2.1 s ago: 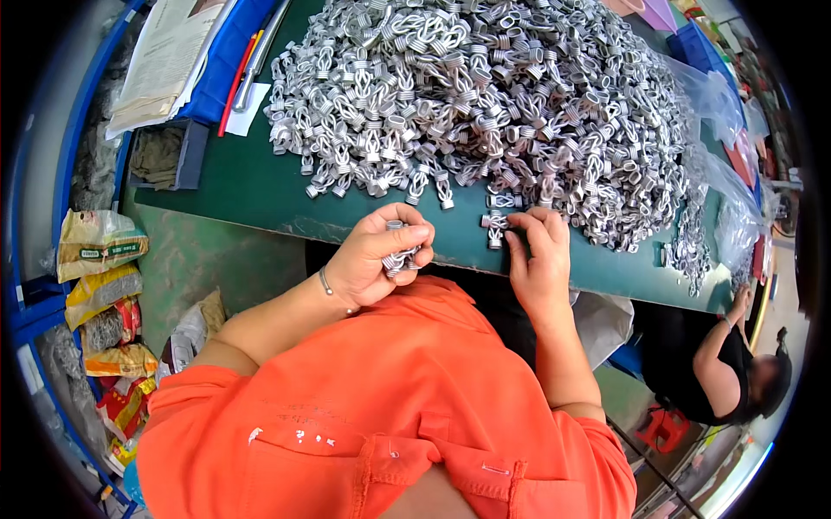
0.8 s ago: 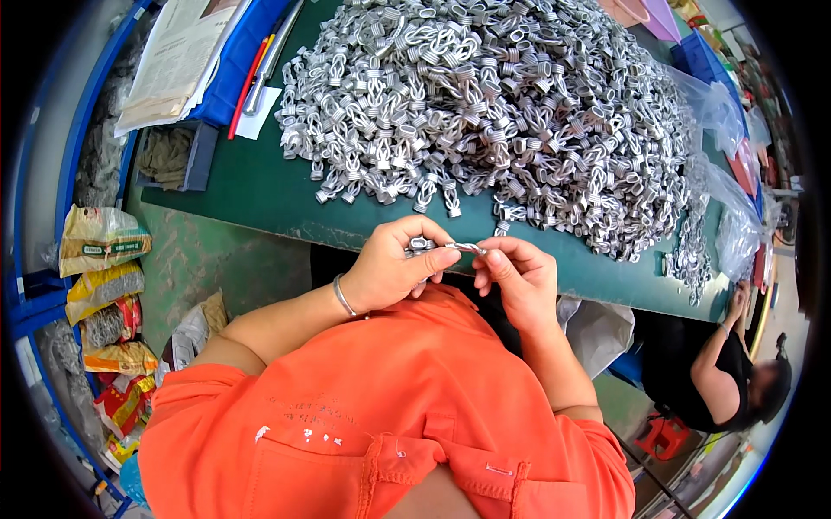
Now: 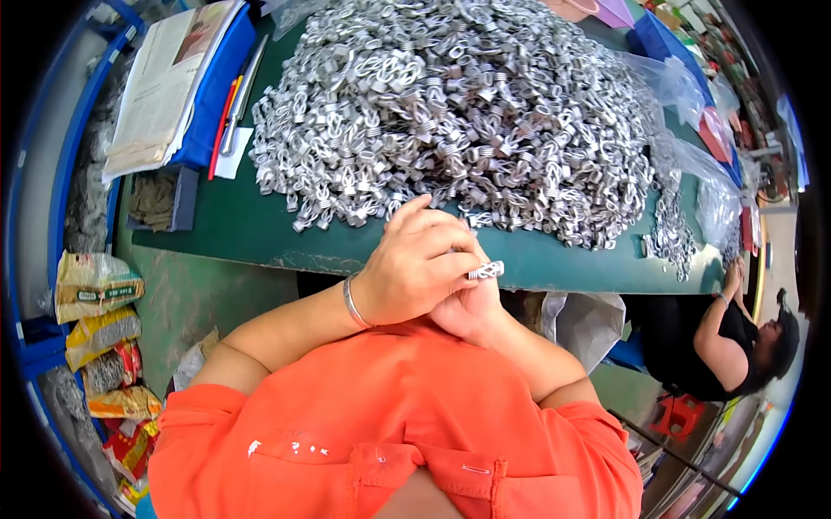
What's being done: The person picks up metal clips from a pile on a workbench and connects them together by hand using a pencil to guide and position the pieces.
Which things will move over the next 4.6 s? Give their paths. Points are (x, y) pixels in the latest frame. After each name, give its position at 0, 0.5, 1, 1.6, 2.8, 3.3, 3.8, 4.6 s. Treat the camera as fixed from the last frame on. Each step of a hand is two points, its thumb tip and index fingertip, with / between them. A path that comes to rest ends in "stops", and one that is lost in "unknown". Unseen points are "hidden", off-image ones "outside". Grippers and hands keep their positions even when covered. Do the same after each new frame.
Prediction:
red pencil: (221, 130) (221, 130) (221, 130) (217, 135) (474, 250) (450, 289) (444, 290) (448, 271)
handful of metal clips: (558, 314) (612, 328) hidden hidden hidden hidden hidden hidden
looped silver metal clip: (486, 271) (472, 252) (436, 250) (390, 248) (391, 244) (391, 244) (392, 244) (396, 254)
left hand: (468, 277)/(473, 262) (456, 261)/(456, 240) (425, 256)/(415, 246) (389, 251)/(380, 247) (381, 251)/(375, 252) stops
right hand: (467, 223)/(433, 222) (630, 320)/(624, 311) (601, 222)/(608, 209) (232, 157)/(220, 156) (461, 247)/(459, 239) (418, 261)/(427, 258) (415, 262)/(422, 260) (423, 241)/(421, 231)

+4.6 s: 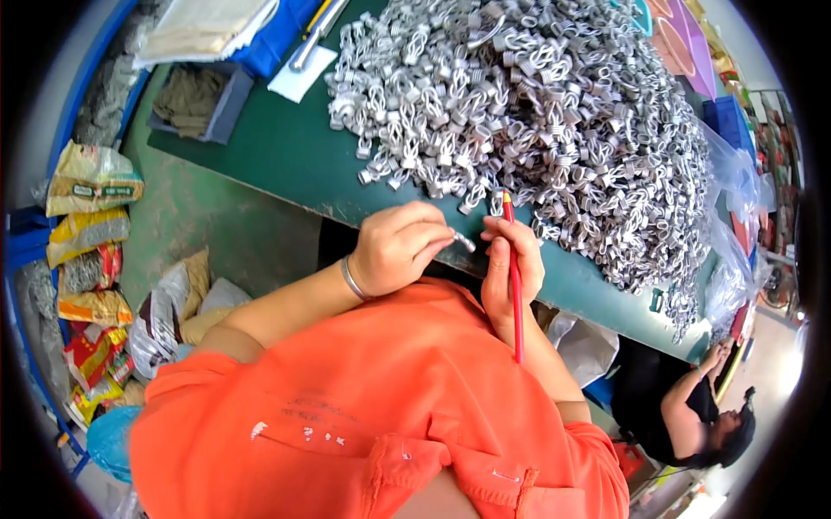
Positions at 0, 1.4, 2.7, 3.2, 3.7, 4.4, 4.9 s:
red pencil: (514, 276) (556, 291) (716, 232) (644, 333) (533, 307) (577, 296) (593, 273)
looped silver metal clip: (461, 240) (499, 246) hidden hidden hidden hidden hidden
left hand: (445, 237)/(443, 232) (480, 257)/(485, 205) (129, 473)/(125, 464) unknown
right hand: (494, 236)/(496, 226) (496, 262)/(543, 248) (698, 168)/(705, 154) (631, 285)/(639, 283) (519, 278)/(519, 275) (553, 267)/(558, 257) (573, 236)/(579, 225)

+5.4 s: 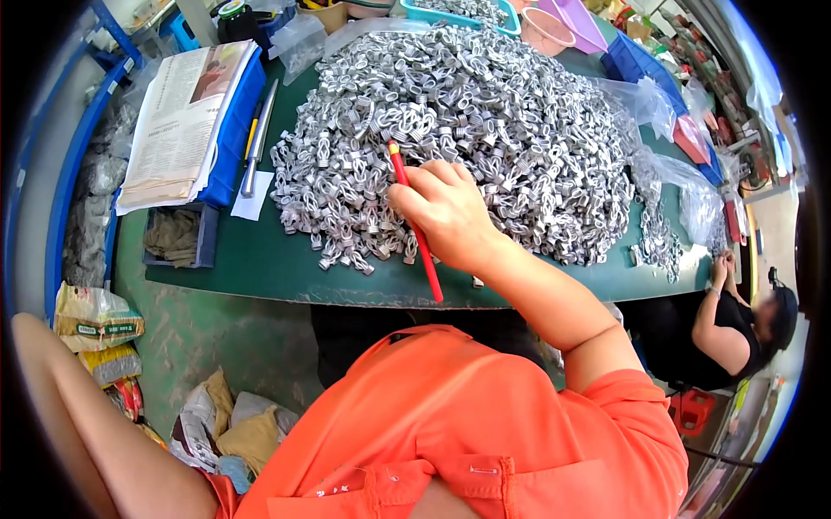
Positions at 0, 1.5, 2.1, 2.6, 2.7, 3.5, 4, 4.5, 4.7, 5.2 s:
red pencil: (415, 222) (495, 268) (496, 265) (505, 281) (506, 280) (497, 281) (504, 282) (507, 284) (614, 241) (700, 128)
curved slotted metal clip: hidden (366, 122) (446, 236) (448, 251) (448, 253) (452, 273) (447, 273) (456, 262) (584, 189) hidden
left hand: (283, 471)/(266, 466) (362, 135)/(354, 124) (412, 232)/(424, 225) (430, 256)/(434, 239) (431, 257)/(433, 238) (441, 294)/(441, 270) (433, 283)/(434, 266) (431, 279)/(427, 269) (424, 279)/(423, 275) (414, 285)/(415, 284)
right hand: (416, 209)/(402, 197) (480, 238)/(479, 233) (454, 249)/(468, 225) (470, 265)/(483, 248) (470, 264)/(484, 248) (459, 275)/(475, 261) (456, 288)/(486, 257) (482, 261)/(495, 256) (599, 199)/(615, 201) (692, 109)/(697, 109)

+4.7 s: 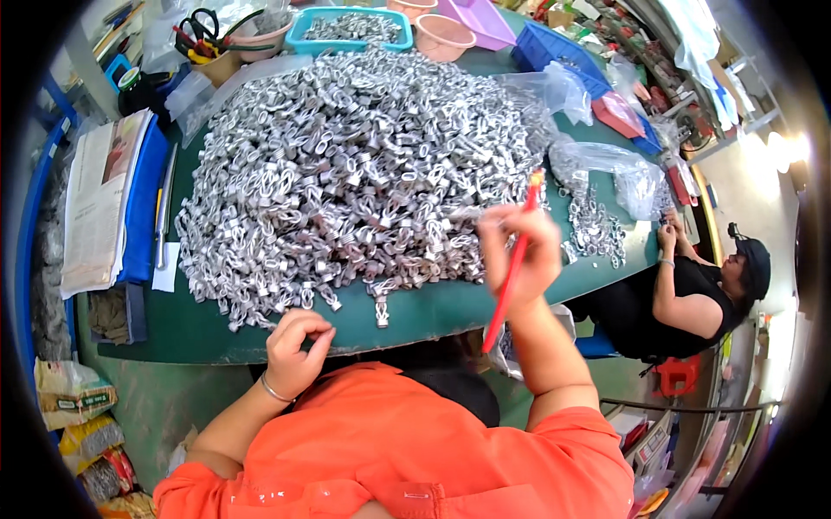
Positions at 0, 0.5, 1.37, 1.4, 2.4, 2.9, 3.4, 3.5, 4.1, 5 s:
red pencil: (514, 263) (623, 105) (394, 323) (394, 321) (426, 346) (423, 347) (430, 343) (427, 345) (410, 344) (426, 324)
looped silver metal clip: (382, 310) (382, 310) (382, 310) (382, 310) (368, 340) (374, 341) (376, 331) (374, 332) (325, 327) (333, 323)
left hand: (328, 329)/(323, 327) (321, 336)/(318, 336) (329, 332)/(327, 331) (329, 333)/(327, 330) (350, 349)/(351, 334) (358, 359)/(357, 340) (355, 348)/(356, 331) (356, 343)/(359, 330) (346, 325)/(349, 325) (346, 330)/(352, 321)
right hand: (491, 219)/(508, 219) (612, 86)/(617, 85) (388, 312)/(379, 303) (389, 312)/(380, 302) (392, 334)/(398, 322) (384, 347)/(399, 327) (384, 344)/(413, 316) (380, 345)/(409, 321) (386, 329)/(391, 322) (388, 306)/(394, 301)

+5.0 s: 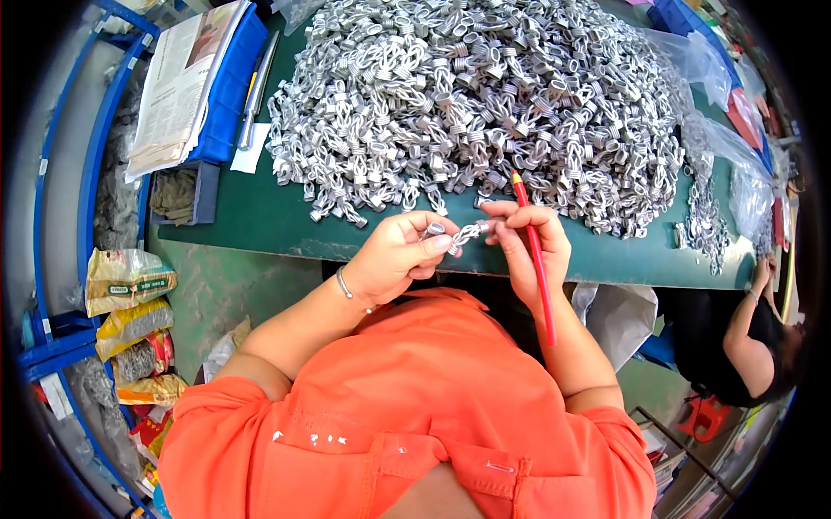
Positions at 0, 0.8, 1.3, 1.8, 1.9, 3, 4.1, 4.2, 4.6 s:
red pencil: (536, 257) (535, 267) (525, 268) (555, 271) (554, 265) (526, 269) (543, 304) (540, 305) (533, 307)
looped silver metal clip: (432, 231) (425, 239) (424, 249) (416, 230) (409, 225) (421, 237) (420, 237) (420, 238) (421, 244)
looped silver metal clip: (467, 235) (468, 242) (463, 257) (436, 240) (423, 243) (423, 247) (425, 248) stops
looped silver metal clip: (486, 202) (486, 202) (486, 202) (486, 202) (486, 202) (463, 246) stops
left hand: (447, 240)/(455, 233) (449, 252)/(451, 238) (453, 264)/(452, 242) (429, 226)/(443, 214) (425, 222)/(436, 209) (451, 253)/(452, 233) (451, 254)/(443, 237) (451, 256)/(443, 239) (450, 261)/(444, 244)
right hand: (500, 225)/(509, 221) (492, 244)/(507, 234) (478, 261)/(500, 246) (510, 244)/(533, 244) (518, 232)/(533, 235) (485, 245)/(500, 239) (498, 266)/(500, 254) (493, 267)/(498, 264) (488, 267)/(490, 265)

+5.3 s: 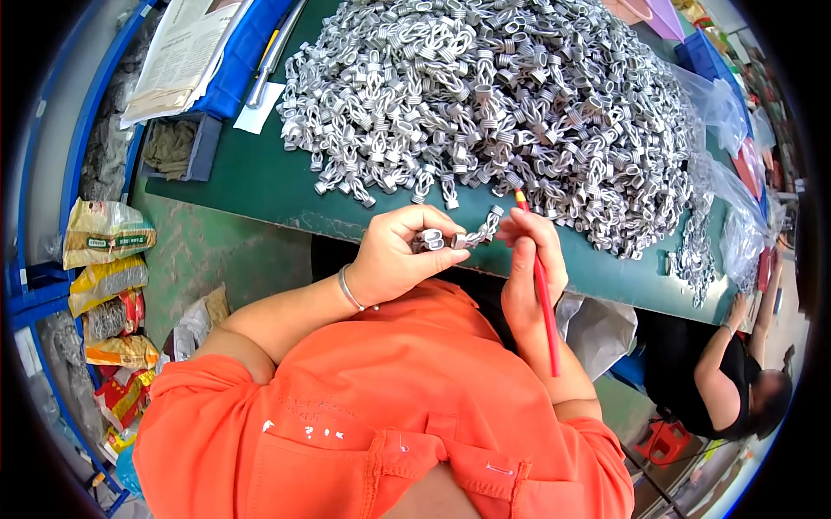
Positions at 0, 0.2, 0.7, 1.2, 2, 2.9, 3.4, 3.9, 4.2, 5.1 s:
red pencil: (541, 283) (525, 280) (537, 315) (544, 286) (537, 275) (771, 160) (747, 212) (733, 249) (510, 266) (546, 280)
looped silver metal clip: (427, 236) (429, 239) (430, 242) (430, 241) (430, 229) (428, 230) (429, 232) (436, 225) (429, 215) (433, 235)
looped silver metal clip: (471, 240) (473, 240) (470, 244) (470, 245) (477, 238) (763, 145) hidden hidden hidden hidden
looped silver metal clip: (492, 222) (492, 222) (492, 222) (492, 222) (492, 222) (492, 222) (492, 222) (492, 222) (491, 226) (477, 246)
left hand: (458, 257)/(455, 238) (461, 256)/(457, 239) (453, 257)/(456, 243) (458, 261)/(456, 243) (457, 247)/(460, 226) (456, 235)/(450, 229) (456, 236)/(449, 231) (456, 225)/(454, 224) (455, 219)/(452, 219) (455, 256)/(457, 234)
right hand: (517, 237)/(512, 210) (507, 232)/(503, 212) (496, 272)/(495, 267) (513, 238)/(510, 224) (484, 256)/(526, 238) (767, 142)/(773, 151) (749, 188)/(755, 187) (727, 193)/(733, 200) (497, 252)/(501, 240) (508, 241)/(519, 237)

